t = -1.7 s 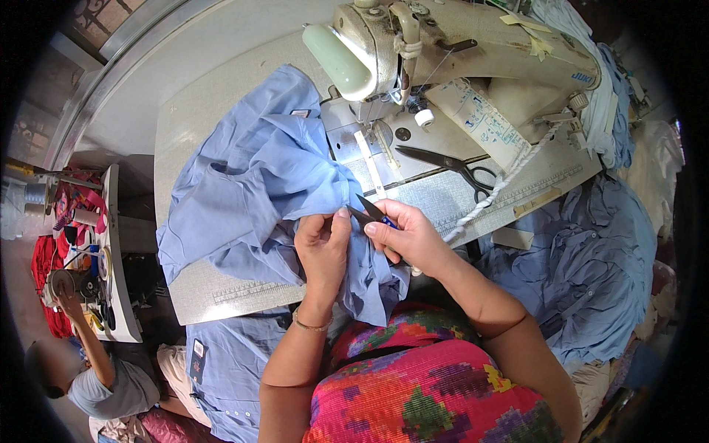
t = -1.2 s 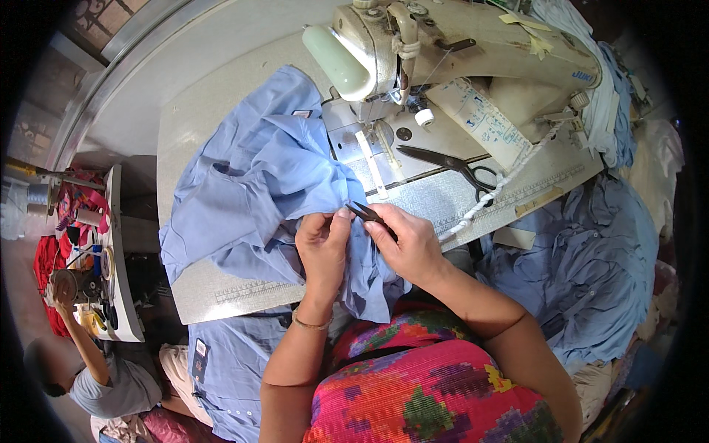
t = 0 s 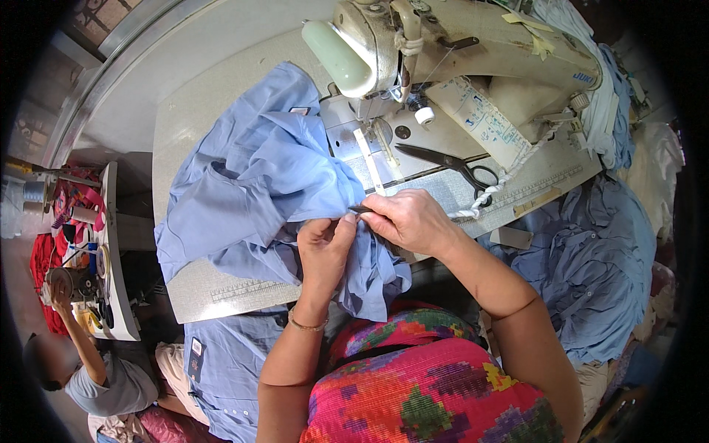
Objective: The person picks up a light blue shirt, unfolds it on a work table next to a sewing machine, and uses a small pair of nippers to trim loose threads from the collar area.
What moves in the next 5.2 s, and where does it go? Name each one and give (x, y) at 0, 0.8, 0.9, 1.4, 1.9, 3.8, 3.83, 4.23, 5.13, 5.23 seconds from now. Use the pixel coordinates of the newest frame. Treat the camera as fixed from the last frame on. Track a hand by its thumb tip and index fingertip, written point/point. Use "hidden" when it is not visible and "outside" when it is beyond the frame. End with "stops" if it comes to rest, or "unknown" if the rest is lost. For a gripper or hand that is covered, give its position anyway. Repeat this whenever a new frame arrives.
small thread nippers with blue handle: (363, 210) (381, 191) (383, 196) (377, 213) (378, 213) (379, 219) (379, 219) (380, 217) (372, 214) (372, 214)
right hand: (365, 220)/(373, 209) (362, 208)/(360, 190) (367, 211)/(368, 190) (370, 227)/(381, 215) (371, 228)/(379, 218) (372, 226)/(372, 211) stops

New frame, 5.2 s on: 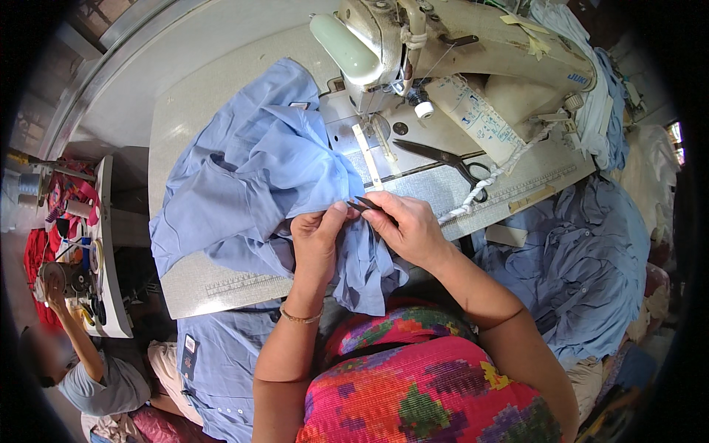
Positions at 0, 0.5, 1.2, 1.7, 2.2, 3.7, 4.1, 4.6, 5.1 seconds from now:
left hand: (339, 205)/(349, 206) (344, 206)/(352, 206) (344, 204)/(354, 206) (349, 206)/(357, 207) (350, 206)/(357, 206) (358, 212)/(360, 213) (355, 210)/(355, 213) stops

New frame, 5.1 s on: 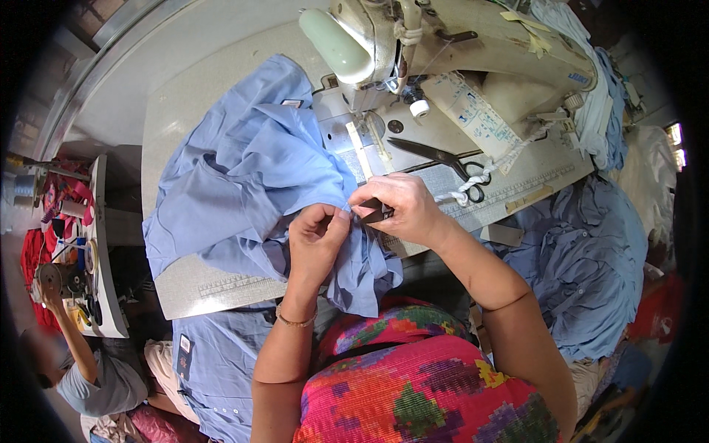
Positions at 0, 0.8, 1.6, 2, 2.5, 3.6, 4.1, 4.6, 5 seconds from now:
light blue shirt: (261, 178) (261, 179) (262, 180) (262, 179) (262, 181) (251, 186) stops
small thread nippers with blue handle: (376, 210) (379, 196) (367, 209) (374, 190) (373, 198) (355, 183) (360, 178) (370, 189) (362, 186)
left hand: (345, 211)/(346, 219) (341, 212)/(347, 215) (343, 219)/(345, 221) (343, 217)/(348, 217) (345, 218)/(349, 217) (325, 204)/(315, 193) (322, 204)/(328, 204) (333, 213)/(338, 213) (332, 215)/(335, 210)
right hand: (360, 213)/(360, 200) (359, 213)/(367, 194) (357, 223)/(363, 210) (361, 206)/(363, 205) (354, 211)/(357, 207) (332, 201)/(325, 181) (336, 202)/(325, 172) (346, 203)/(332, 177) (339, 206)/(326, 176)

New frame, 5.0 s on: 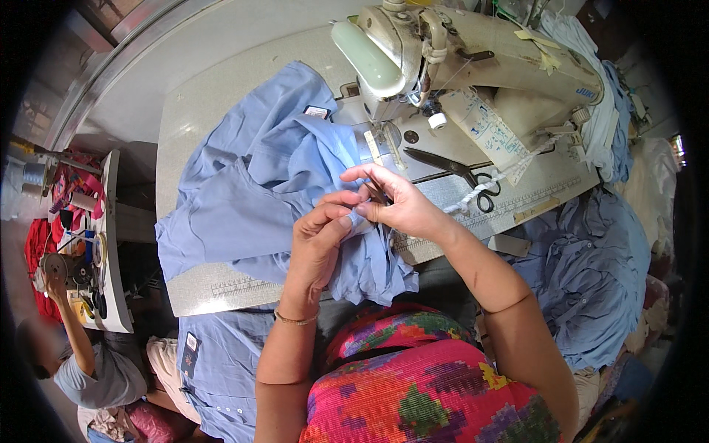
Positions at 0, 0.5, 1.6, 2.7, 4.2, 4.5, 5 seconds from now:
small thread nippers with blue handle: (378, 194) (390, 218) (376, 224) stops
right hand: (355, 212)/(343, 183) (376, 225)/(376, 209) (362, 229)/(366, 222) (361, 228)/(363, 229) stops

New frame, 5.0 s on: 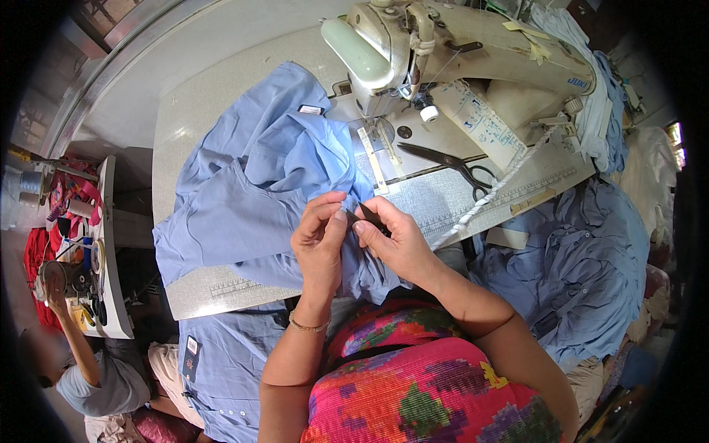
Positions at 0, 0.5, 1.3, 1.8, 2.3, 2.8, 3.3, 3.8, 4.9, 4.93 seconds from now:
small thread nippers with blue handle: (372, 219) (372, 218) (382, 206) (380, 197) (377, 208) (377, 213) (382, 214) (392, 203) (383, 195) (384, 195)
left hand: (339, 215)/(343, 208) (339, 214)/(346, 208) (346, 216)/(349, 208) (346, 215)/(350, 209) stops
right hand: (357, 225)/(359, 223) (358, 224)/(360, 220) (360, 215)/(362, 199) (367, 202)/(373, 199) (362, 216)/(366, 205) (365, 208)/(370, 198) (365, 218)/(367, 206) (370, 208)/(376, 192) (381, 201)/(382, 196) (381, 203)/(382, 198)

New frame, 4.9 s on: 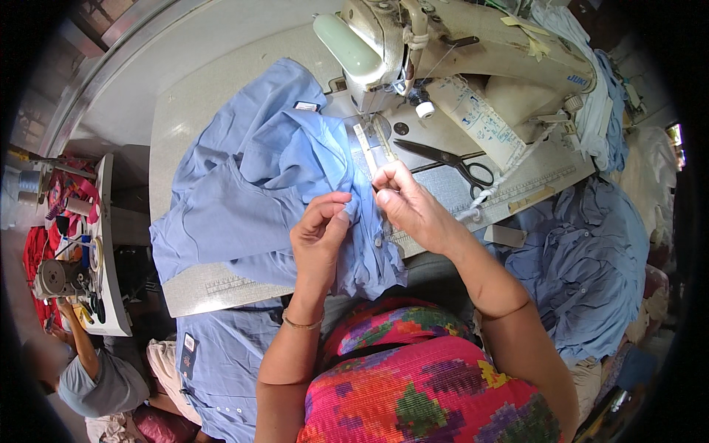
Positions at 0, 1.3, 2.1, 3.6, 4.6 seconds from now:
small thread nippers with blue handle: (379, 192) (408, 197) hidden (440, 186) (440, 186)
left hand: (343, 214)/(349, 210) (343, 213)/(348, 211) (349, 215)/(350, 214) (325, 194)/(329, 198) (335, 211)/(329, 184)
right hand: (377, 200)/(377, 195) (389, 191)/(386, 183) (364, 218)/(368, 210) (335, 202)/(337, 195) (342, 198)/(345, 196)

